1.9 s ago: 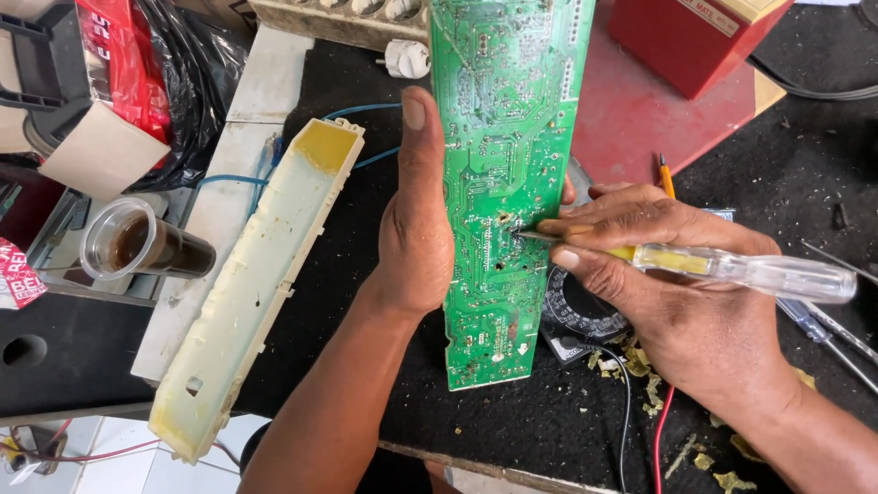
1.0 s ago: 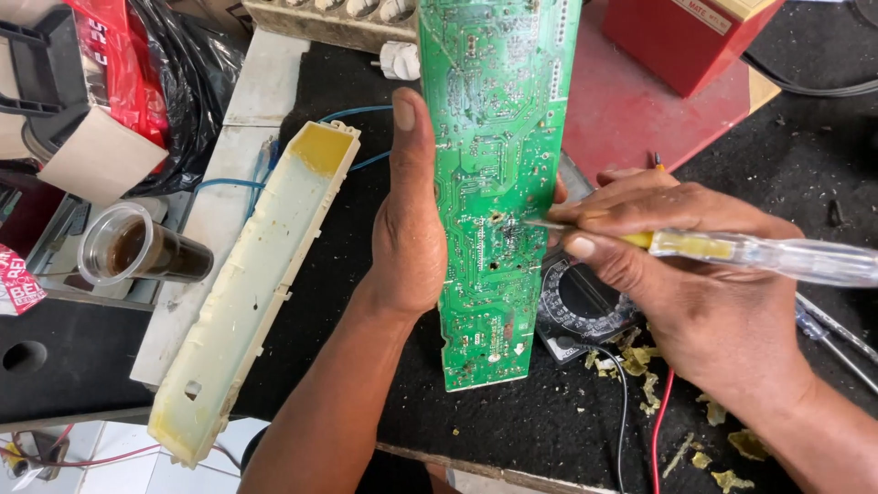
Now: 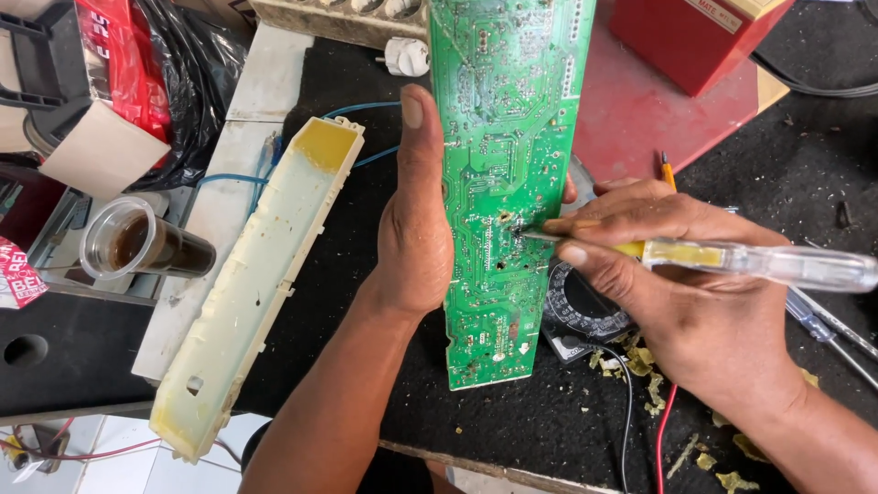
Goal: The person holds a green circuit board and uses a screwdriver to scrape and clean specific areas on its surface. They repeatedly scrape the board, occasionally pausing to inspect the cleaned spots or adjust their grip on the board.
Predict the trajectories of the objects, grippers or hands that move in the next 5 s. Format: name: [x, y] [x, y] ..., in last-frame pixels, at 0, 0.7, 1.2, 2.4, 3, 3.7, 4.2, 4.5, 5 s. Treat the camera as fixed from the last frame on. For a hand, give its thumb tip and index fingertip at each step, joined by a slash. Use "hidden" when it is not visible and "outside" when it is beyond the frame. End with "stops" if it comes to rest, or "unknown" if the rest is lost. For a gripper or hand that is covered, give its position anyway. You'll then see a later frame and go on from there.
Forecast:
clear and yellow tester screwdriver: [696, 257] [693, 258] [684, 266] [728, 202] [826, 109] outside [848, 112] [742, 242] [711, 253]
left hand: [411, 98]/[567, 153] [407, 95]/[558, 171] [411, 96]/[564, 162] [405, 88]/[556, 162] [402, 97]/[547, 137] [405, 98]/[536, 112] [402, 99]/[558, 156] [406, 90]/[560, 139] [409, 93]/[564, 159]
right hand: [562, 258]/[579, 241] [567, 251]/[582, 243] [556, 252]/[566, 239] [609, 190]/[629, 172] [730, 157]/[742, 172] [774, 141]/[796, 140] [711, 110]/[720, 111] [599, 251]/[624, 226] [577, 249]/[595, 237]

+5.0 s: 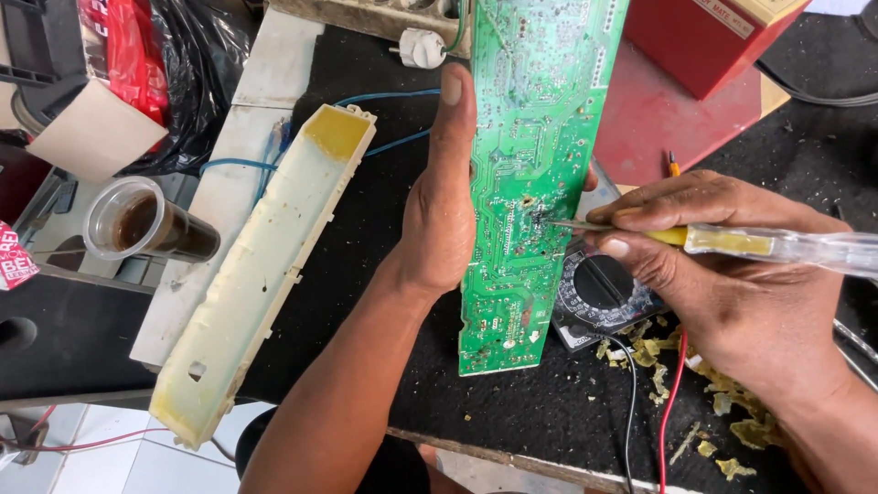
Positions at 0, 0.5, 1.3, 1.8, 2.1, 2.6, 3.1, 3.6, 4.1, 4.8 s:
clear and yellow tester screwdriver: [733, 243] [731, 247] [716, 249] [803, 190] [777, 198] [768, 142] [709, 191] [710, 201] [739, 199] [840, 145]
left hand: [452, 77]/[595, 149] [452, 79]/[589, 98] [467, 101]/[510, 55] [448, 80]/[589, 152] [453, 83]/[591, 104] [447, 80]/[589, 139] [448, 78]/[587, 126] [448, 78]/[587, 132] [445, 76]/[583, 145] [448, 79]/[590, 163]
right hand: [600, 238]/[618, 227] [605, 239]/[625, 220] [596, 244]/[613, 226] [673, 200]/[706, 174] [652, 212]/[668, 183] [660, 146]/[672, 141] [648, 178]/[656, 170] [660, 194]/[661, 182] [651, 192]/[659, 163] [823, 92]/[764, 121]

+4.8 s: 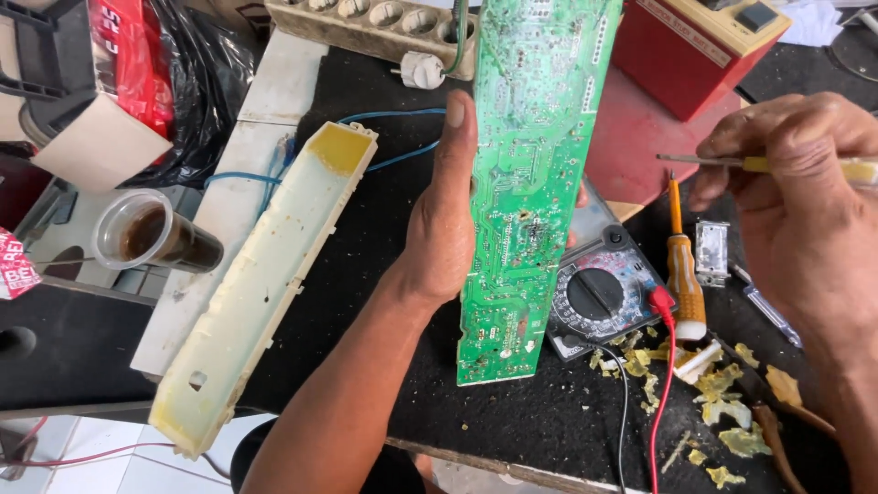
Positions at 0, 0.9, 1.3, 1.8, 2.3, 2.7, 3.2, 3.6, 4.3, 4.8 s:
clear and yellow tester screwdriver: [809, 167] [710, 276] [698, 283] [686, 283] [703, 273] [692, 275] [739, 252] [711, 284] [648, 374] [630, 388]
left hand: [452, 105]/[582, 181] [458, 106]/[586, 156] [459, 110]/[588, 168] [457, 106]/[592, 167] [456, 105]/[588, 177] [458, 110]/[590, 165] [458, 111]/[590, 171] [460, 108]/[589, 178] [455, 102]/[583, 180] [449, 102]/[577, 179]
right hand: [792, 119]/[741, 144] [601, 264]/[604, 269] [592, 263]/[591, 265] [576, 273]/[583, 260] [595, 268]/[596, 258] [585, 268]/[587, 258] [619, 248]/[644, 227] [592, 289]/[597, 264] [567, 361]/[598, 338] [559, 357]/[580, 333]

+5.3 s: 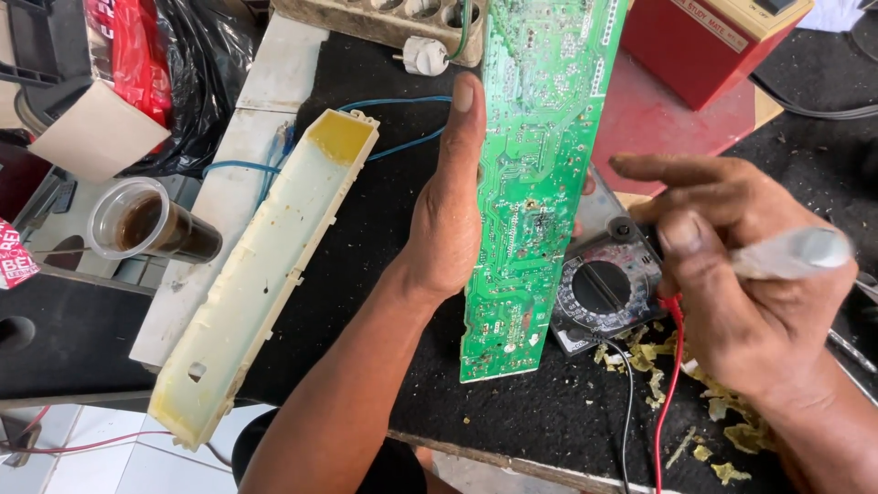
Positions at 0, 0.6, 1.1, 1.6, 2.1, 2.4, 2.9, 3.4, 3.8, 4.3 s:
green circuit board: [535, 161] [538, 164] [544, 169] [531, 171] [424, 167] [345, 203] [265, 218] [254, 216] [357, 201] [492, 144]
clear and yellow tester screwdriver: [761, 261] [662, 205] [684, 186] [761, 140] [712, 200] [673, 227] [637, 248] [663, 249] [653, 227] [667, 226]
left hand: [455, 89]/[587, 113] [461, 89]/[599, 144] [451, 93]/[603, 155] [460, 92]/[523, 68] [362, 71]/[494, 114] [335, 151]/[381, 178] [169, 254]/[317, 167] [170, 235]/[301, 178] [297, 142]/[396, 108] [472, 28]/outside
right hand: [677, 211]/[655, 235] [683, 218]/[661, 171] [686, 194]/[665, 148] [722, 138]/[694, 135] [645, 172]/[654, 145] [612, 196]/[619, 163] [588, 214]/[593, 201] [611, 205]/[601, 185] [614, 190]/[607, 173] [619, 191]/[613, 177]

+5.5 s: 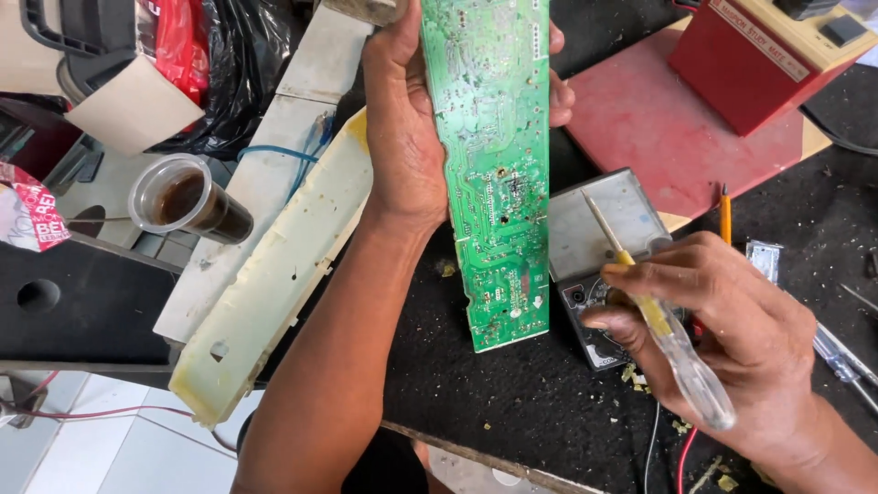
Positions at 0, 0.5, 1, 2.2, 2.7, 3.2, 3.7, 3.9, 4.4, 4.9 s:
green circuit board: [494, 134] [482, 132] [442, 114] [455, 122] [459, 118] [462, 123] stops
clear and yellow tester screwdriver: [653, 313] [622, 296] [587, 263] [537, 236] [528, 230] [534, 235] [529, 226] [528, 226] [532, 225] [538, 222]
left hand: [415, 6]/[534, 21] [384, 4]/[421, 45] outside outside outside outside/[491, 1] outside/[487, 5] outside outside outside/[498, 4]
right hand: [586, 322]/[620, 276] [611, 346]/[599, 266] [568, 260]/[553, 208] [548, 284]/[541, 232] [540, 281]/[532, 225] [552, 285]/[536, 233] [546, 277]/[533, 224] [548, 275]/[531, 226] [551, 275]/[538, 225] [553, 270]/[543, 223]

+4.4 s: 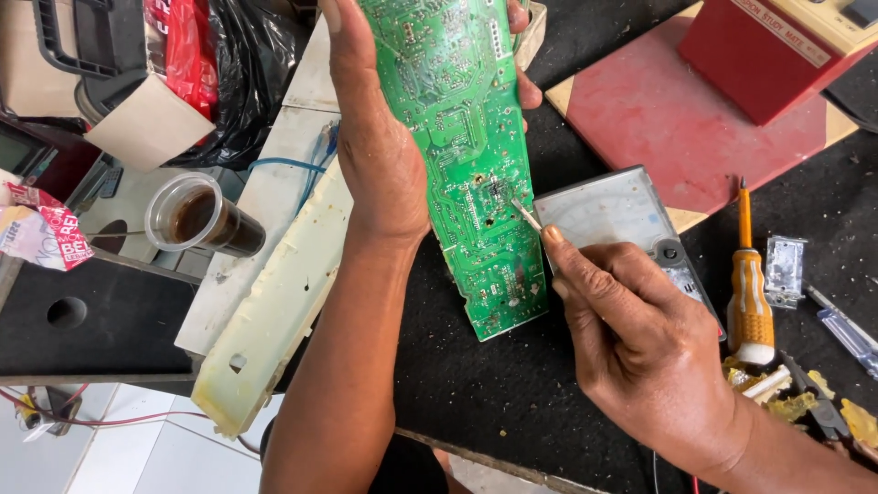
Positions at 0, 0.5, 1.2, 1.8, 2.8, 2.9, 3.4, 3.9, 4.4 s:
clear and yellow tester screwdriver: [545, 233] [551, 230] [545, 228] [543, 219] [543, 228] [542, 227] [542, 224] [573, 255] [563, 250]
left hand: [337, 6]/[494, 8] [344, 6]/[500, 13] [334, 7]/[493, 18] outside/[497, 21] [339, 5]/[504, 20] [340, 4]/[494, 17] [343, 6]/[499, 20] [336, 2]/[499, 22] [336, 7]/[506, 23]
right hand: [566, 283]/[551, 233] [568, 278]/[556, 230] [565, 281]/[549, 232] [560, 266]/[545, 216] [562, 274]/[546, 225] [567, 274]/[548, 226] [563, 270]/[548, 224] [577, 269]/[566, 221] [570, 271]/[558, 225]

